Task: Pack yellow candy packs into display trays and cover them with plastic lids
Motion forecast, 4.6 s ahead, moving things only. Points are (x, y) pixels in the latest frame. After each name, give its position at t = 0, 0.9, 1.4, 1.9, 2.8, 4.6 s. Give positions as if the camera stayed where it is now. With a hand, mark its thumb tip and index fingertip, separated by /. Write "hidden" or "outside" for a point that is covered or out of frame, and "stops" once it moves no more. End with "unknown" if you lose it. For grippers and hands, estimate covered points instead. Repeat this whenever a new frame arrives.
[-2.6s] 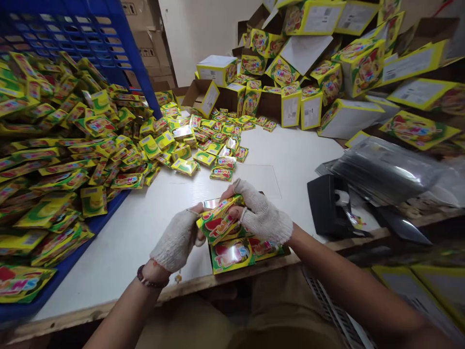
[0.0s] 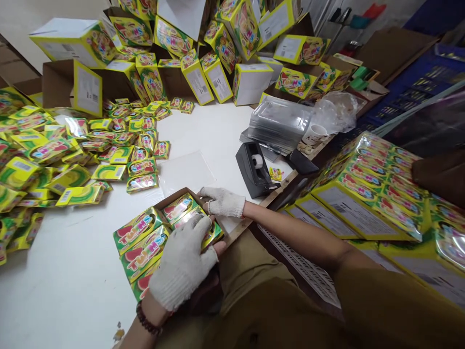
stack of yellow candy packs: (142, 182) (142, 182) (144, 186) (176, 168) (169, 159) (175, 175)
left hand: (214, 237)/(214, 221) (189, 276)/(198, 270) (133, 195)/(140, 189) (165, 176)/(161, 167) (153, 170)/(151, 171) (171, 181)/(170, 162)
right hand: (205, 207)/(196, 202) (202, 256)/(190, 235) (185, 274)/(177, 235) (163, 167)/(165, 166) (161, 150)/(165, 153) (169, 172)/(171, 164)

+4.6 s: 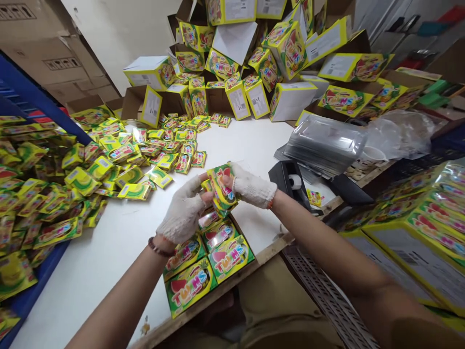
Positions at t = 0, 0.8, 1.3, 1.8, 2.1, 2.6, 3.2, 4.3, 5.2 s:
stack of yellow candy packs: (221, 189) (210, 208) (204, 221) (201, 222) (201, 222) (201, 222) hidden hidden hidden
yellow candy pack: (135, 191) (135, 191) (135, 191) (135, 194) (141, 191) (157, 211) (194, 204) (206, 216) (206, 217)
yellow candy pack: (161, 177) (161, 177) (161, 177) (161, 177) (161, 177) (161, 177) (161, 177) (162, 175) (198, 180)
left hand: (215, 193)/(213, 174) (225, 255)/(218, 259) (216, 258)/(215, 253) (143, 203)/(146, 194) (141, 198)/(146, 193) (161, 205)/(156, 198) (195, 212)/(190, 197) (168, 179)/(160, 177) (181, 219)/(180, 210)
right hand: (214, 184)/(215, 176) (208, 204)/(201, 203) (202, 213)/(201, 214) (200, 234)/(189, 208) (218, 212)/(211, 211) (203, 216)/(200, 210) (208, 210)/(205, 193) (211, 241)/(203, 230) (198, 183)/(193, 175)

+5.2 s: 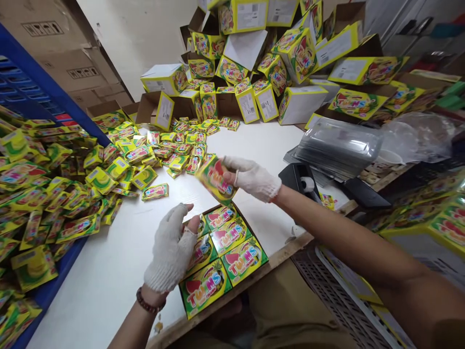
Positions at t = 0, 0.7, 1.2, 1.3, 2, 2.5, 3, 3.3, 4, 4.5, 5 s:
yellow candy pack: (217, 178) (217, 221) hidden hidden hidden hidden hidden hidden hidden hidden hidden
clear plastic lid: (244, 181) (244, 181) (242, 183) (243, 181) (214, 257) (219, 253) (217, 251) (215, 251) (213, 249) (212, 251) (217, 246)
left hand: (197, 216)/(195, 208) (219, 232)/(205, 210) (233, 232)/(225, 211) (229, 229)/(225, 215) (182, 228)/(178, 219) (183, 224)/(185, 223) (247, 227)/(242, 206) (252, 234)/(243, 206) (250, 230)/(242, 204) (250, 231)/(242, 204) (256, 240)/(243, 208)
right hand: (217, 180)/(210, 173) (207, 215)/(200, 202) (245, 200)/(245, 197) (247, 193)/(245, 194) (227, 237)/(220, 230) (230, 202)/(229, 203) (251, 231)/(243, 220) (292, 254)/(286, 249) (337, 216)/(336, 220) (326, 236)/(333, 247) (253, 227)/(262, 225)

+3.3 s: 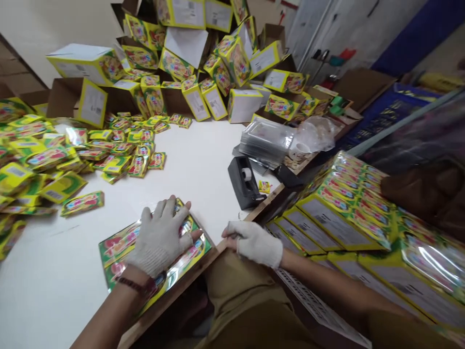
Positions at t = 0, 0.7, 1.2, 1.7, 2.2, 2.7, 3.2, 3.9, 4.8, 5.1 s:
cardboard display tray of candy: (156, 255) (155, 255) (154, 257) (158, 250) (158, 250) (159, 251) (179, 214) stops
clear plastic lid: (156, 252) (155, 252) (154, 254) (158, 247) (158, 248) (157, 248) (178, 209) stops
left hand: (199, 227)/(190, 203) (196, 224)/(189, 201) (197, 225)/(189, 201) (201, 232)/(190, 204) (189, 221)/(191, 203) (154, 300)/(171, 271) (191, 241)/(196, 233) (182, 256)/(184, 257) (182, 252)/(183, 258) (179, 257)/(185, 259)
right hand: (230, 236)/(227, 233) (265, 197)/(266, 201) (259, 216)/(266, 223) (194, 219)/(204, 217) (194, 225)/(200, 222) (222, 220)/(220, 217) (262, 188)/(261, 190) (217, 235)/(204, 231) (262, 207)/(264, 214) (243, 227)/(246, 233)

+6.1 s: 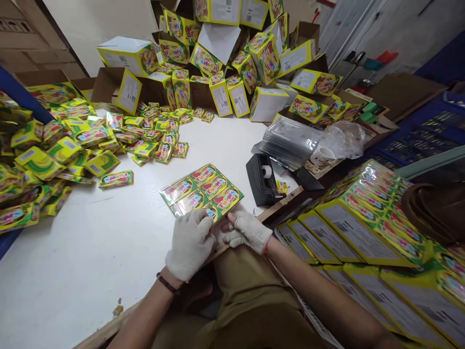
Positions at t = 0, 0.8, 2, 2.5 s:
cardboard display tray of candy: (202, 199) (201, 196) (200, 186) (201, 186)
clear plastic lid: (202, 194) (202, 191) (200, 180) (201, 181)
left hand: (212, 222)/(209, 227) (189, 236)/(201, 229) (204, 213)/(207, 215) (204, 215)/(206, 213)
right hand: (222, 215)/(224, 221) (224, 226)/(212, 216) (276, 208)/(280, 218) (217, 207)/(221, 215)

